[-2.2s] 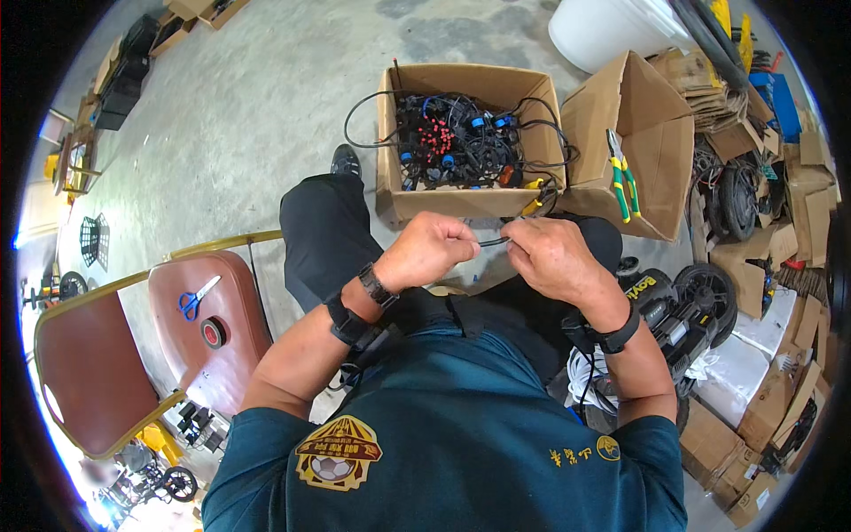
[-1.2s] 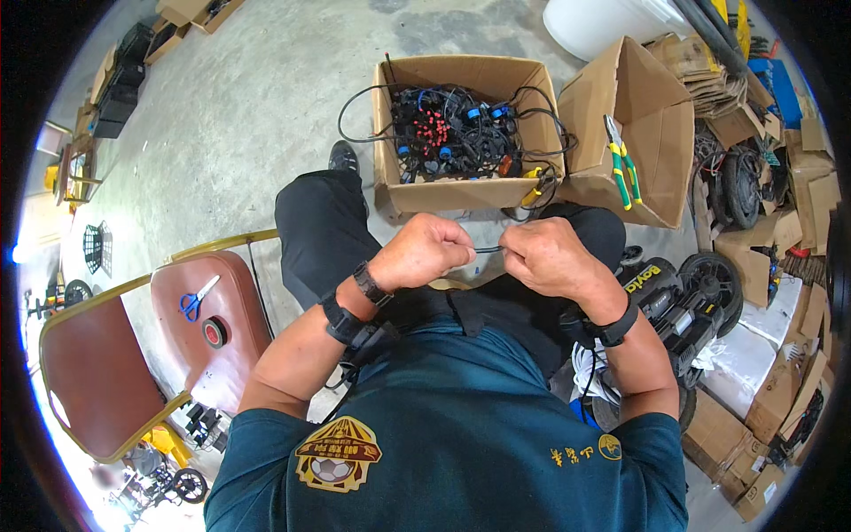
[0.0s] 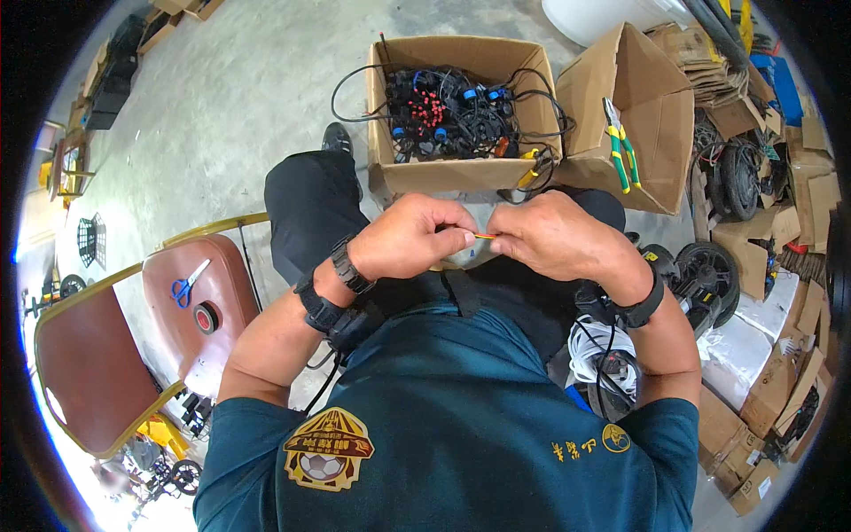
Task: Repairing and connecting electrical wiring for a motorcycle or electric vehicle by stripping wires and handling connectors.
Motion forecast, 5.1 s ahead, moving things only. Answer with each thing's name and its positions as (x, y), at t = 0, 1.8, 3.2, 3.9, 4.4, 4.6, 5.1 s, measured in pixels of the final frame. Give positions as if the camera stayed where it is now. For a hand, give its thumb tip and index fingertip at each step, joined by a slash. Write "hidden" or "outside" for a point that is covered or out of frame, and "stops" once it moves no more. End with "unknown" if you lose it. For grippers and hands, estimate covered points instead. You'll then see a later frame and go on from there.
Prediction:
short black cable with connector: (477, 235) (459, 191) (444, 93) (458, 82) (444, 60) (449, 58) (451, 51)
yellow-handled wire stripper: (536, 164) (536, 164) (536, 177) (542, 141) (481, 77) (474, 69) (477, 70)
left hand: (471, 241)/(472, 241) (454, 198)/(469, 190) (450, 83)/(464, 78) (466, 73)/(474, 68) (462, 58)/(463, 54) (460, 58)/(461, 64) (448, 49)/(456, 55)
right hand: (498, 247)/(505, 237) (494, 225)/(484, 215) (523, 191)/(530, 190) (544, 163)/(545, 166) (484, 96)/(485, 92) (472, 92)/(470, 76) (474, 95)/(470, 101)

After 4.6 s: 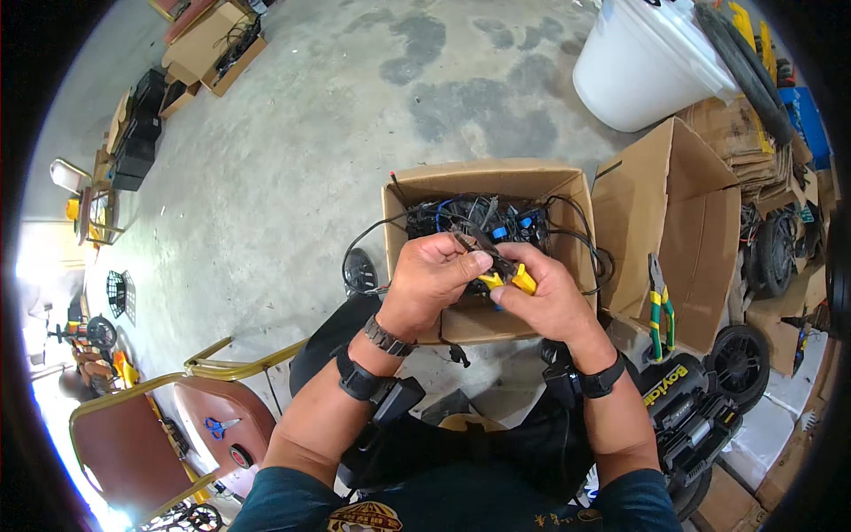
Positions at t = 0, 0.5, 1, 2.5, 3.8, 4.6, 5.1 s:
short black cable with connector: (469, 253) (472, 235) (455, 246) (465, 228) stops
left hand: (482, 257)/(484, 258) (468, 236)/(479, 237) (458, 227)/(469, 212) (464, 229)/(474, 220) (468, 235)/(473, 220) (469, 232)/(473, 221) (462, 227)/(467, 219)
right hand: (497, 291)/(496, 262) (499, 292)/(496, 291) (505, 285)/(497, 262) (513, 283)/(514, 260) (510, 282)/(514, 270) (514, 282)/(518, 262) (518, 280)/(522, 264)

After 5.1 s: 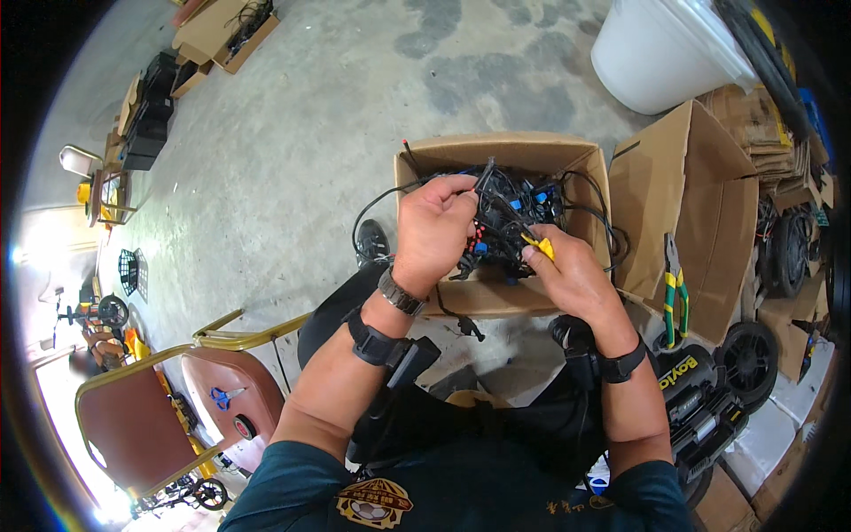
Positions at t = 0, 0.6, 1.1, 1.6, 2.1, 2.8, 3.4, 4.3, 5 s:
short black cable with connector: (473, 192) (508, 192) (489, 192) (479, 189) (479, 192) (475, 202) (491, 207) (486, 191) (495, 197)
yellow-handled wire stripper: (524, 233) (547, 231) (529, 230) (524, 227) (515, 240) (520, 251) (530, 258) (524, 228) (532, 233)
left hand: (473, 194)/(479, 186) (507, 198)/(507, 201) (490, 197)/(494, 197) (474, 195)/(482, 189) (477, 198)/(486, 186) (491, 216)/(492, 190) (506, 217)/(508, 196) (485, 197)/(490, 193) (498, 203)/(496, 207)
right hand: (529, 251)/(534, 235) (541, 250)/(539, 234) (528, 250)/(528, 232) (528, 248)/(528, 233) (517, 263)/(510, 257) (529, 264)/(496, 275) (545, 271)/(503, 286) (527, 249)/(528, 226) (534, 247)/(540, 217)

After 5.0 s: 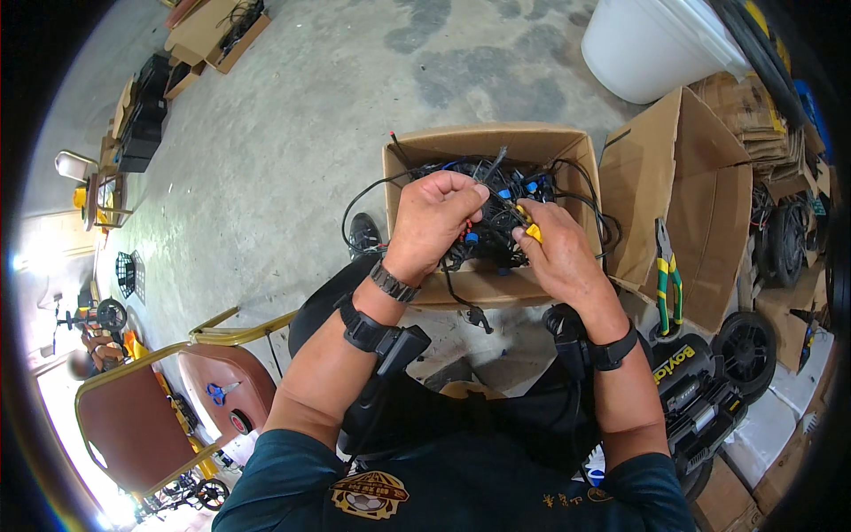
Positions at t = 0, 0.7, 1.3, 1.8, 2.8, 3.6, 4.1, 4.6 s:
short black cable with connector: (480, 184) (504, 220) (513, 267) (511, 329) (507, 307) (494, 265) (458, 223) (454, 199)
yellow-handled wire stripper: (520, 219) (530, 253) (537, 281) (527, 340) (584, 303) (540, 283) (515, 272) (513, 243)
left hand: (483, 189)/(482, 194) (511, 230)/(507, 225) (506, 268)/(502, 276) (506, 329)/(487, 336) (500, 312)/(493, 325) (521, 282)/(521, 265) (482, 236)/(482, 225) (455, 190)/(470, 198)
right hand: (521, 233)/(527, 203) (500, 265)/(505, 236) (514, 295)/(520, 277) (505, 353)/(515, 339) (550, 307)/(552, 284) (498, 294)/(510, 232) (508, 296)/(507, 273) (508, 276)/(506, 257)

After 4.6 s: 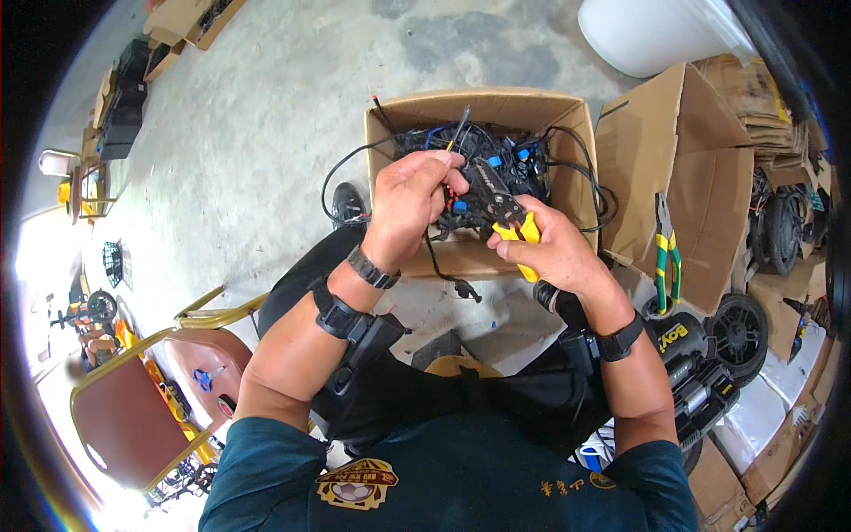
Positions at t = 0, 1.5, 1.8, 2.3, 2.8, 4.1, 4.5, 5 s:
short black cable with connector: (441, 165) (468, 160) (469, 167) (462, 175) (465, 169) (450, 185) (451, 176) (449, 171)
yellow-handled wire stripper: (505, 213) (509, 193) (516, 195) (517, 198) (512, 197) (508, 213) (505, 203) (508, 195)
left hand: (442, 155)/(459, 164) (468, 167)/(478, 165) (470, 171)/(480, 169) (460, 175)/(474, 177) (469, 174)/(473, 182) (488, 190)/(466, 194) (487, 177)/(467, 181) (481, 170)/(469, 173)
right hand: (499, 248)/(497, 227) (509, 217)/(501, 180) (522, 212)/(516, 173) (527, 216)/(522, 173) (528, 218)/(528, 174) (504, 227)/(507, 191) (501, 217)/(510, 177) (500, 211)/(494, 182)

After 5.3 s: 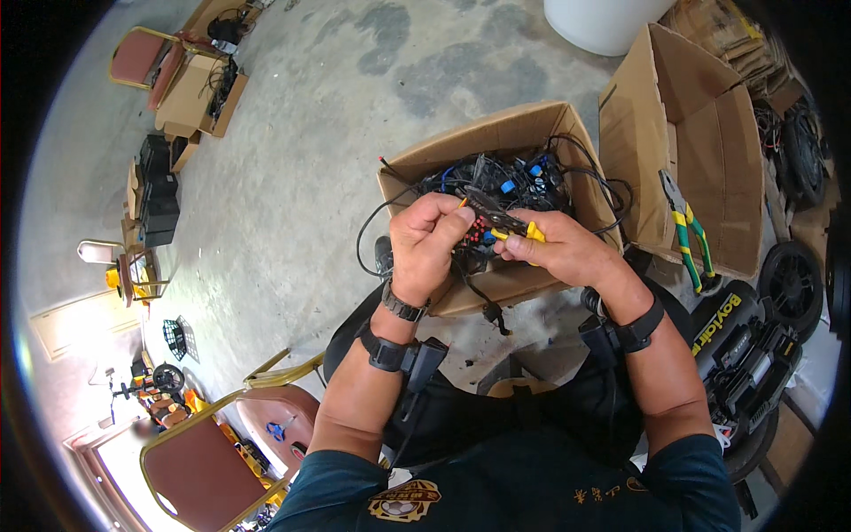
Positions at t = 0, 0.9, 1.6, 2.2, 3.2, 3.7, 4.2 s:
short black cable with connector: (460, 206) (463, 206) (461, 200) (442, 208) (446, 212) stops
yellow-handled wire stripper: (505, 223) (518, 198) (511, 214) (499, 218) stops
right hand: (507, 244)/(493, 233) (522, 215)/(515, 190) (524, 225)/(514, 185) (508, 234)/(504, 189) (511, 234)/(507, 191) (511, 231)/(511, 190) (502, 237)/(504, 214)

